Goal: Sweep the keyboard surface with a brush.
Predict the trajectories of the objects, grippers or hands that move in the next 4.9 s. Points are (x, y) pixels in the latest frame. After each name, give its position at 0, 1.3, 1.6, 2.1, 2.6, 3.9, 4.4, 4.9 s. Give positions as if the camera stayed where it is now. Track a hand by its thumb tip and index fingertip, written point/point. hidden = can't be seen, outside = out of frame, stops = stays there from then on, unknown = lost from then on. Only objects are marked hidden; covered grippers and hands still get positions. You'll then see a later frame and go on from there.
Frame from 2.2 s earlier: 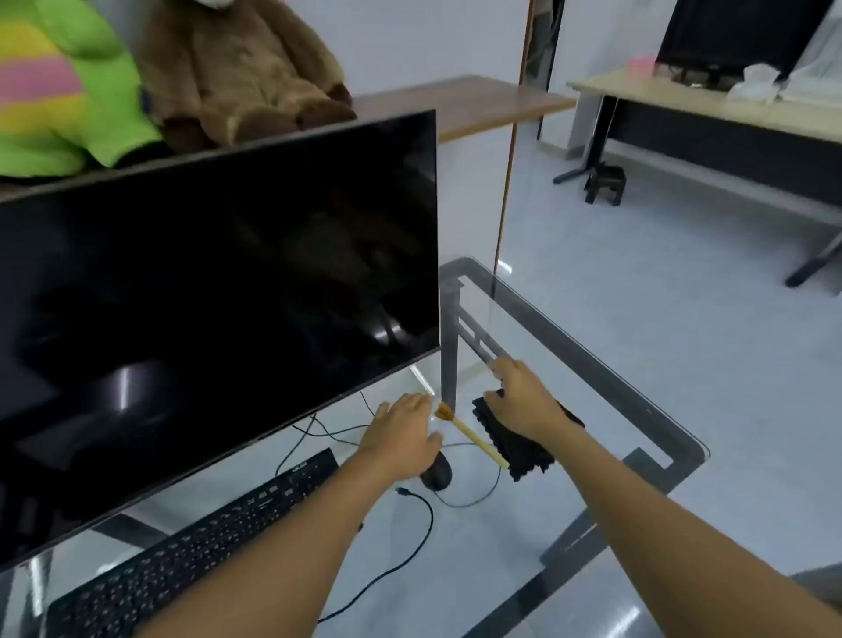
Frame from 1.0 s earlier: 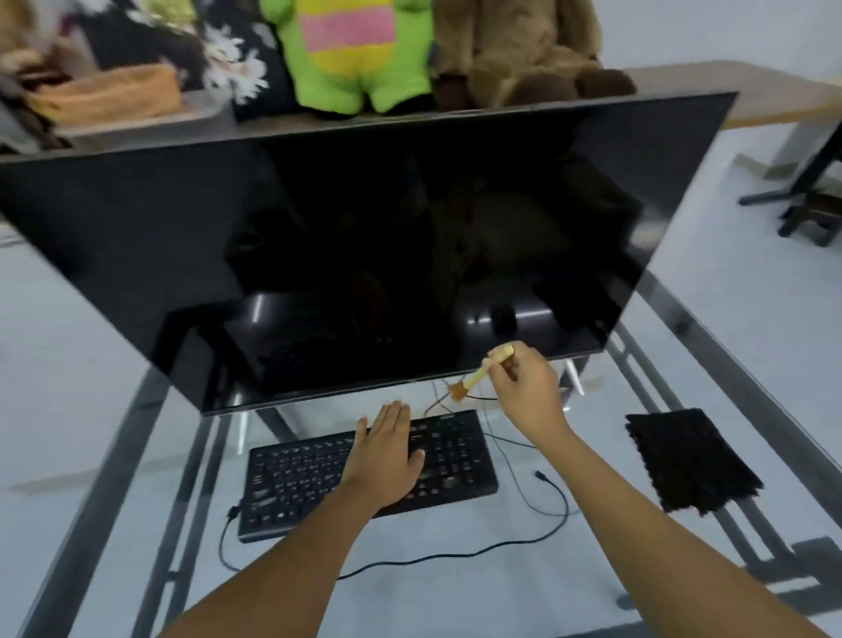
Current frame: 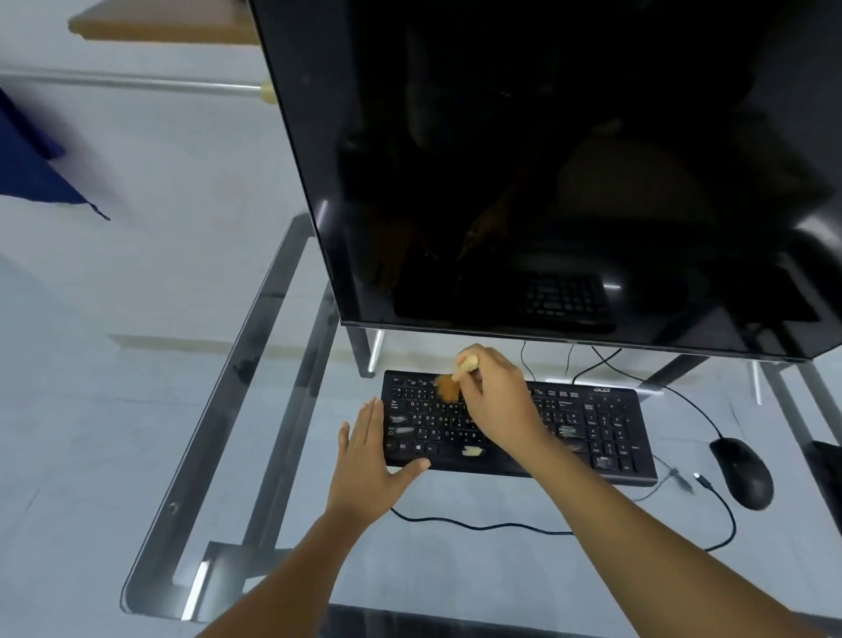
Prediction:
small wooden-handled brush: (458, 375) (443, 388) (433, 425) (456, 398) (492, 366) (564, 394) (583, 394) (609, 388)
left hand: (428, 456)/(379, 396) (423, 457)/(378, 400) (424, 458)/(378, 400) (439, 467)/(381, 397) (461, 427)/(427, 378) (470, 412)/(457, 388) (532, 432)/(513, 390) (528, 425)/(514, 393)
right hand: (463, 370)/(459, 372) (449, 374)/(445, 377) (438, 409)/(432, 410) (466, 389)/(459, 387) (498, 365)/(490, 358) (562, 384)/(560, 383) (582, 383)/(580, 381) (611, 379)/(605, 376)

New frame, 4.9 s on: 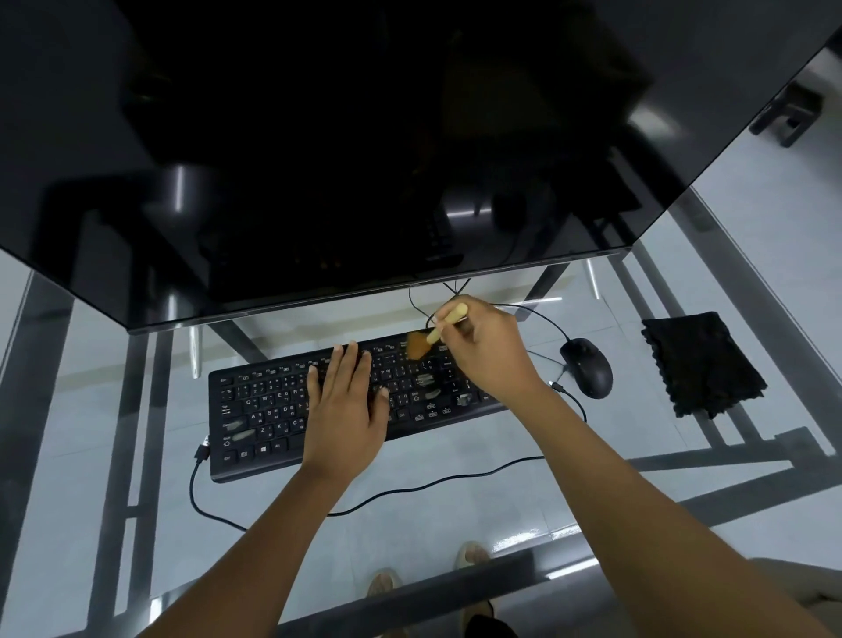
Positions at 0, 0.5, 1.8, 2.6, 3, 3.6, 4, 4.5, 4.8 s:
small wooden-handled brush: (437, 332) (489, 333) (508, 342) (385, 389) (381, 342) (295, 382) (299, 374) (263, 362) (233, 339)
left hand: (380, 388)/(366, 355) (416, 406)/(385, 357) (412, 423)/(376, 369) (323, 443)/(272, 396) (287, 455)/(209, 420) (279, 461)/(201, 424) stops
right hand: (445, 318)/(440, 317) (499, 317)/(497, 318) (516, 329)/(510, 331) (386, 363)/(380, 367) (385, 338)/(374, 338) (303, 367)/(295, 369) (310, 357)/(296, 363) (265, 353)/(259, 354) (233, 340)/(223, 342)

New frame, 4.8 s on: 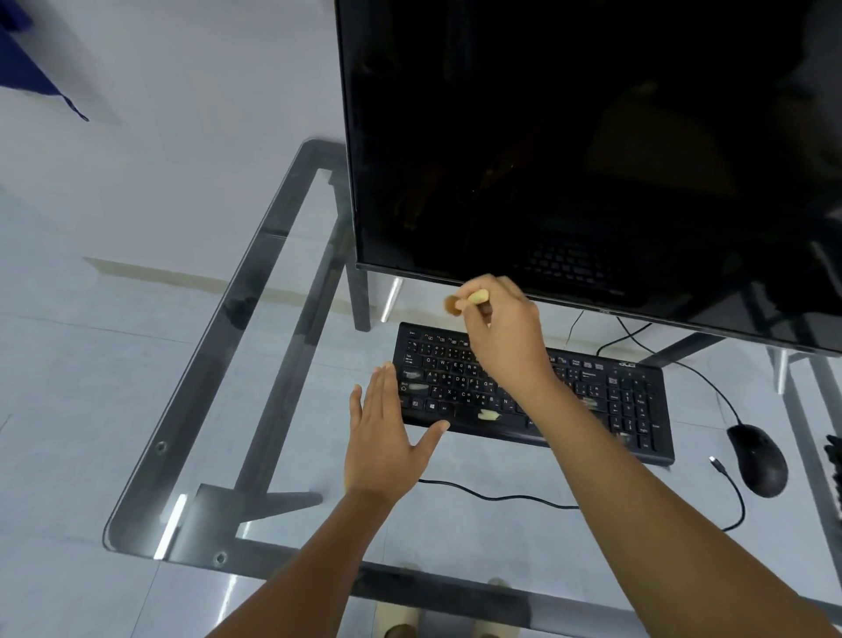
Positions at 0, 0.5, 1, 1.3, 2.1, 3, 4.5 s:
small wooden-handled brush: (466, 301) (454, 304) (494, 332) (507, 356) (476, 348) (533, 329) (588, 360)
left hand: (444, 417)/(390, 363) (444, 416)/(390, 362) (444, 417)/(391, 362) (445, 418)/(391, 364) (446, 420)/(390, 365) (444, 418)/(391, 365) (540, 424)/(492, 356)
right hand: (465, 302)/(456, 300) (458, 304)/(449, 297) (506, 321)/(500, 319) (513, 337)/(509, 343) (485, 326)/(481, 331) (537, 329)/(530, 330) (598, 347)/(591, 349)

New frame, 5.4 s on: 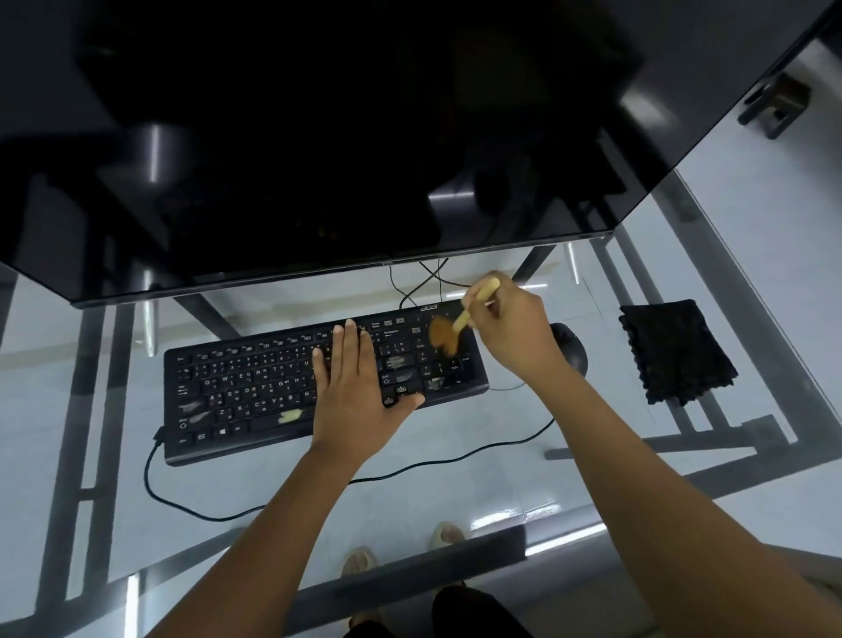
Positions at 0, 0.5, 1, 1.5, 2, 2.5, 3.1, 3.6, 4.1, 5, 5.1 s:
small wooden-handled brush: (464, 317) (477, 344) (461, 330) (423, 310) (358, 327) (323, 339) (270, 335) (186, 431) (198, 329) (242, 363) (256, 322)
left hand: (420, 390)/(361, 327) (424, 394)/(362, 329) (409, 400)/(357, 344) (339, 411)/(277, 361) (257, 439)/(175, 405) (244, 443)/(163, 412) (237, 442)/(156, 413) (231, 452)/(155, 406) (228, 445)/(154, 404) (229, 448)/(164, 404) (230, 446)/(164, 402)
right hand: (474, 294)/(472, 301) (484, 312)/(482, 320) (473, 307)/(469, 311) (434, 301)/(427, 301) (364, 320)/(356, 322) (325, 336)/(319, 340) (275, 323)/(268, 326) (192, 411)/(185, 415) (211, 313)/(203, 316) (246, 345)/(239, 353) (258, 318)/(250, 322)

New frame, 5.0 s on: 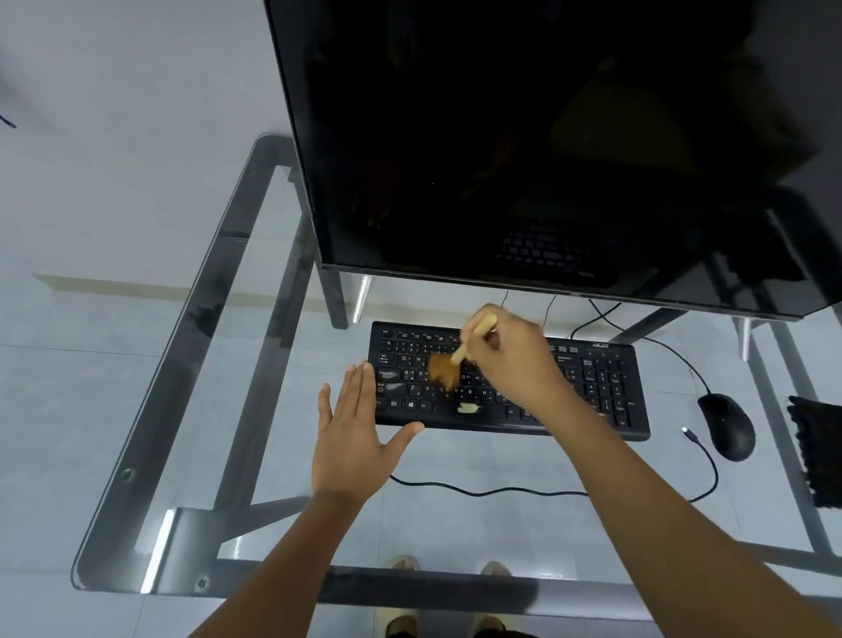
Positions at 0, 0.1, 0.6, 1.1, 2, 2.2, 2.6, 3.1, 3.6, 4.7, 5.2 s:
small wooden-handled brush: (463, 350) (490, 318) (532, 321) (561, 346) (667, 343) (695, 344) (658, 386) (680, 385) (595, 348) (447, 376) (471, 316)
left hand: (420, 420)/(367, 366) (421, 418)/(368, 364) (454, 406)/(403, 343) (515, 423)/(469, 341) (584, 414)/(530, 339) (594, 423)/(541, 346) (589, 427)/(543, 346) (579, 426)/(542, 347) (514, 421)/(461, 358) (428, 417)/(365, 364) (428, 417)/(370, 363)
right hand: (469, 335)/(464, 340) (492, 315)/(487, 317) (531, 320)/(525, 324) (569, 328)/(569, 336) (685, 336)/(680, 336) (705, 342)/(700, 341) (676, 362)/(671, 367) (694, 363)/(690, 369) (611, 341)/(604, 343) (450, 358)/(447, 363) (474, 306)/(466, 311)

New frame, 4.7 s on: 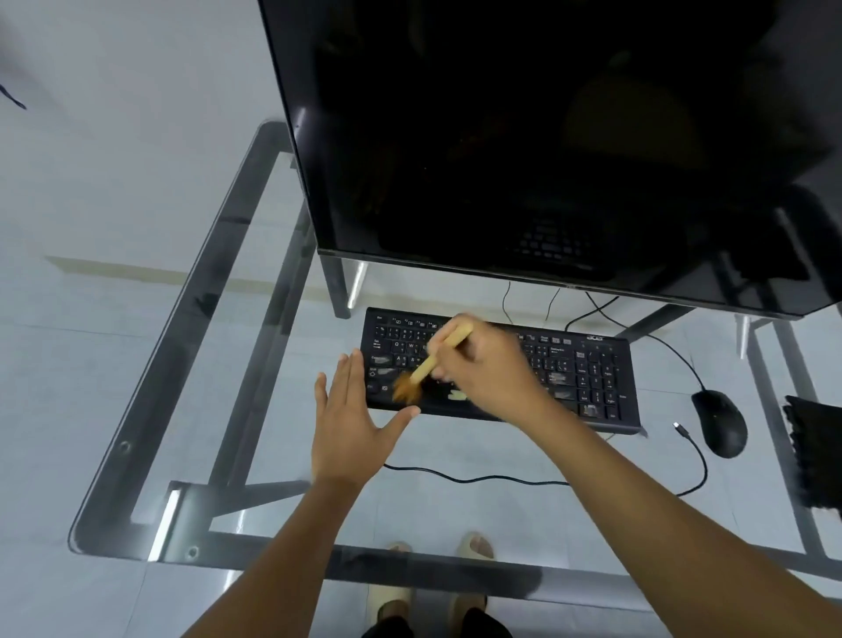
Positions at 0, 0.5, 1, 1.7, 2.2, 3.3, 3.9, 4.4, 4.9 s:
small wooden-handled brush: (432, 362) (459, 304) (418, 305) (451, 358) (438, 364) (531, 370) (576, 350) (644, 363) (688, 367)
left hand: (415, 403)/(356, 350) (415, 404)/(360, 349) (413, 402)/(361, 350) (409, 402)/(357, 350) (416, 407)/(359, 349) (507, 414)/(467, 333) (528, 422)/(487, 340) (576, 426)/(537, 343) (586, 425)/(544, 346)
right hand: (435, 345)/(432, 350) (462, 294)/(454, 299) (420, 293)/(416, 296) (470, 341)/(460, 343) (447, 343)/(440, 347) (546, 349)/(540, 351) (595, 337)/(590, 338) (667, 351)/(657, 351) (705, 359)/(703, 362)

